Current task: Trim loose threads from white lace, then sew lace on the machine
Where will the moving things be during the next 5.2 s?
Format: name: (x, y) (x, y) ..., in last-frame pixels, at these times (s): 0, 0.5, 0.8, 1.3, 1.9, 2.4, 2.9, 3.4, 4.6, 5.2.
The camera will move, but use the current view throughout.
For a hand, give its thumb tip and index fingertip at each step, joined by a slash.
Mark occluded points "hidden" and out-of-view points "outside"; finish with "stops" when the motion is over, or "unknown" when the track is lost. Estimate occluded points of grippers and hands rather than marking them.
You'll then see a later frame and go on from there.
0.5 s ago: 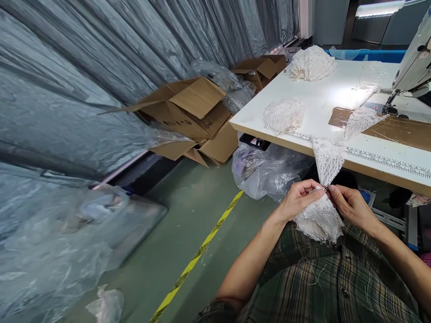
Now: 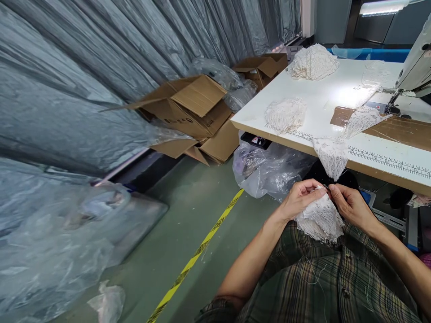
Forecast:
blue-handled thread snips: (330, 188) (351, 182) (350, 194) (360, 227) (380, 202) (338, 180) (330, 179) (340, 192) (348, 219) (336, 195)
chain of sewn white lace pieces: (337, 147) (338, 148) (336, 156) (349, 142) (349, 142) (349, 142) (349, 142) (349, 142) (350, 151) (348, 151)
left hand: (329, 191)/(325, 194) (322, 200)/(323, 190) (322, 185)/(323, 175) (333, 188)/(329, 185) (327, 180)/(320, 177) (330, 178)/(328, 179) (329, 177)/(327, 181) (329, 183)/(327, 187) (333, 191)/(342, 188) (332, 197)/(328, 198)
right hand: (329, 186)/(332, 202) (333, 177)/(335, 175) (330, 191)/(336, 202) (336, 222)/(335, 227) (368, 203)/(362, 209) (341, 175)/(331, 186) (328, 173)/(332, 189) (328, 193)/(334, 201) (333, 216)/(326, 217) (335, 190)/(340, 207)

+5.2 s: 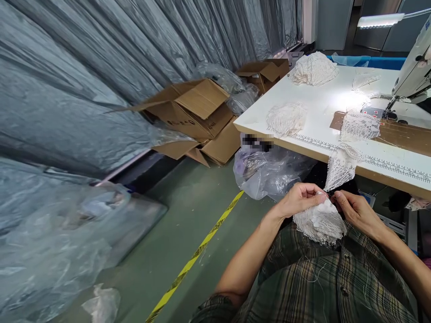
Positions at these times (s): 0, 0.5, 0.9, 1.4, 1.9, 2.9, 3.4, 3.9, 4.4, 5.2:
blue-handled thread snips: (335, 196) (331, 196) (347, 209) (357, 188) (344, 221) (325, 201) (338, 214) (361, 197) (348, 214) (340, 194)
chain of sewn white lace pieces: (347, 154) (348, 149) (348, 149) (358, 150) (350, 161) (349, 154) (349, 154) (353, 158) (353, 155) (347, 157)
left hand: (331, 198)/(327, 200) (330, 195)/(323, 200) (328, 184)/(323, 172) (344, 215)/(338, 215) (325, 207)/(330, 208) (327, 207)/(321, 211) (325, 199)/(323, 200) (339, 185)/(331, 193) (332, 192)/(333, 184) (325, 196)/(321, 200)
right hand: (334, 192)/(339, 209) (326, 200)/(332, 211) (331, 212)/(344, 219) (339, 186)/(344, 188) (325, 220)/(321, 225) (321, 198)/(334, 213) (323, 218)/(334, 221) (341, 196)/(345, 198) (333, 211)/(330, 215) (324, 191)/(317, 184)

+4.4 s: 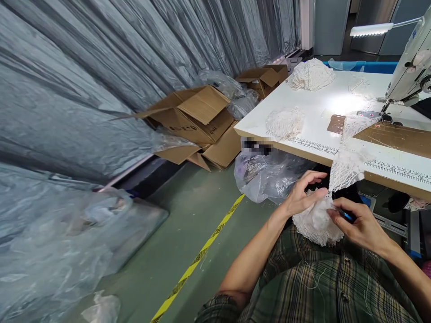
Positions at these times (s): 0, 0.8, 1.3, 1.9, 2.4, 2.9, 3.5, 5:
blue-handled thread snips: (345, 214) (338, 195) (324, 193) (320, 194) (343, 215) (352, 190) (341, 224) (354, 197)
stack of white lace pieces: (319, 222) (318, 222) (315, 221) (316, 222) (317, 221) (324, 230) (317, 228) (318, 222)
chain of sewn white lace pieces: (349, 157) (343, 159) (338, 159) (339, 159) (342, 155) (350, 163) (346, 160) (349, 158)
left hand: (330, 193)/(331, 185) (323, 197)/(319, 202) (318, 195)/(317, 200) (319, 198)/(316, 202) (322, 190)/(317, 181) (336, 202)/(332, 208) (326, 205)/(331, 205) (330, 182)/(325, 188)
right hand: (331, 211)/(329, 216) (322, 192)/(316, 186) (321, 193)/(318, 195) (315, 192)/(327, 205) (327, 215)/(334, 216) (331, 191)/(338, 191) (326, 222)/(325, 228) (335, 194)/(339, 198)

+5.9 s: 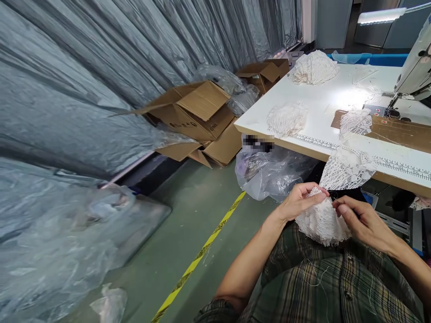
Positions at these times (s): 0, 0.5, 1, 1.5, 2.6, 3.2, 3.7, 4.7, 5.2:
blue-handled thread snips: (342, 207) (328, 189) (326, 187) (349, 205) (349, 212) (328, 190) (326, 194) (374, 200) (355, 194)
stack of white lace pieces: (322, 220) (321, 218) (320, 219) (320, 219) (322, 222) (321, 220) (321, 221) (327, 225) (331, 226)
chain of sewn white lace pieces: (349, 156) (346, 154) (346, 146) (347, 149) (350, 152) (348, 145) (348, 145) (362, 153) (361, 147)
left hand: (328, 196)/(328, 197) (322, 189)/(322, 194) (320, 189)/(321, 195) (328, 176)/(321, 166) (333, 201)/(331, 202) (325, 194)/(326, 200) (327, 198)/(320, 205) (330, 212)/(321, 217) (335, 222)/(337, 204)
right hand: (336, 205)/(333, 217) (327, 186)/(332, 203) (321, 191)/(327, 203) (335, 206)/(340, 213) (334, 208)/(332, 215) (327, 188)/(334, 203) (324, 191)/(332, 206) (352, 195)/(355, 205) (334, 195)/(336, 200)

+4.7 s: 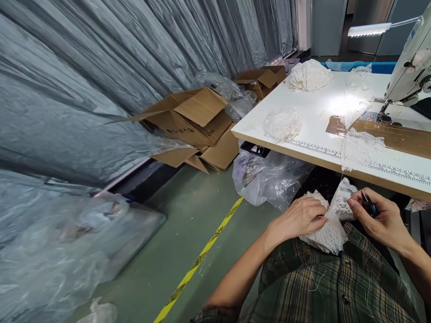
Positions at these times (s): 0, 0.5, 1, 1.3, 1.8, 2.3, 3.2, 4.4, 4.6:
blue-handled thread snips: (368, 204) (350, 198) (348, 217) (329, 206) (328, 205) (321, 209) (357, 195) (323, 197) (324, 195)
chain of sewn white lace pieces: (356, 158) (355, 152) (343, 163) (341, 164) (342, 157) (342, 157) (342, 161) (339, 154) (340, 150)
left hand: (327, 217)/(318, 222) (332, 227)/(333, 208) (327, 216)/(324, 215) (320, 212)/(320, 214) (320, 214)/(321, 215) (323, 214)/(321, 218) (328, 191)/(324, 194) (323, 199)/(321, 203) (322, 199)/(320, 202)
right hand: (347, 200)/(350, 210) (330, 199)/(333, 205) (333, 212)/(332, 225) (325, 200)/(326, 216) (324, 199)/(328, 214) (319, 206)/(330, 220) (336, 195)/(340, 192) (321, 192)/(331, 209) (323, 192)/(329, 209)

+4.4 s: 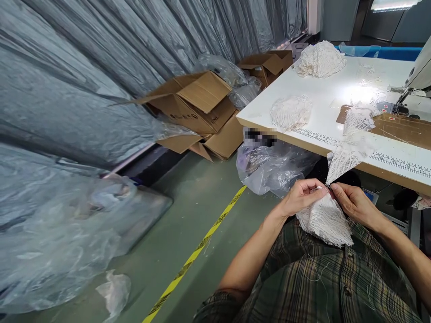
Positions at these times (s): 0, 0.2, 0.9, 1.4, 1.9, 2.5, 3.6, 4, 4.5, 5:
blue-handled thread snips: (331, 189) (332, 188) (350, 212) (369, 192) (355, 222) (336, 194) (354, 210) (364, 190) (347, 222) (351, 195)
stack of white lace pieces: (325, 220) (325, 220) (326, 221) (329, 229) (324, 223) (326, 221) (324, 219) (328, 227) (322, 223) (326, 222)
chain of sewn white lace pieces: (351, 146) (352, 142) (352, 142) (360, 152) (361, 153) (357, 152) (358, 146) (364, 154) (357, 158) (361, 142)
left hand: (331, 192)/(328, 196) (330, 191)/(327, 194) (333, 195)/(329, 189) (345, 203)/(339, 208) (330, 187)/(341, 191) (335, 197)/(330, 201) (331, 183)/(328, 174) (347, 210)/(341, 217) (332, 201)/(336, 201) (337, 204)/(330, 206)
right hand: (330, 185)/(338, 202) (332, 184)/(336, 202) (330, 218)/(340, 220) (344, 191)/(353, 189) (333, 216)/(333, 225) (334, 190)/(343, 207) (335, 210)/(346, 215) (343, 190)/(351, 190) (332, 219)/(328, 225) (336, 195)/(324, 183)

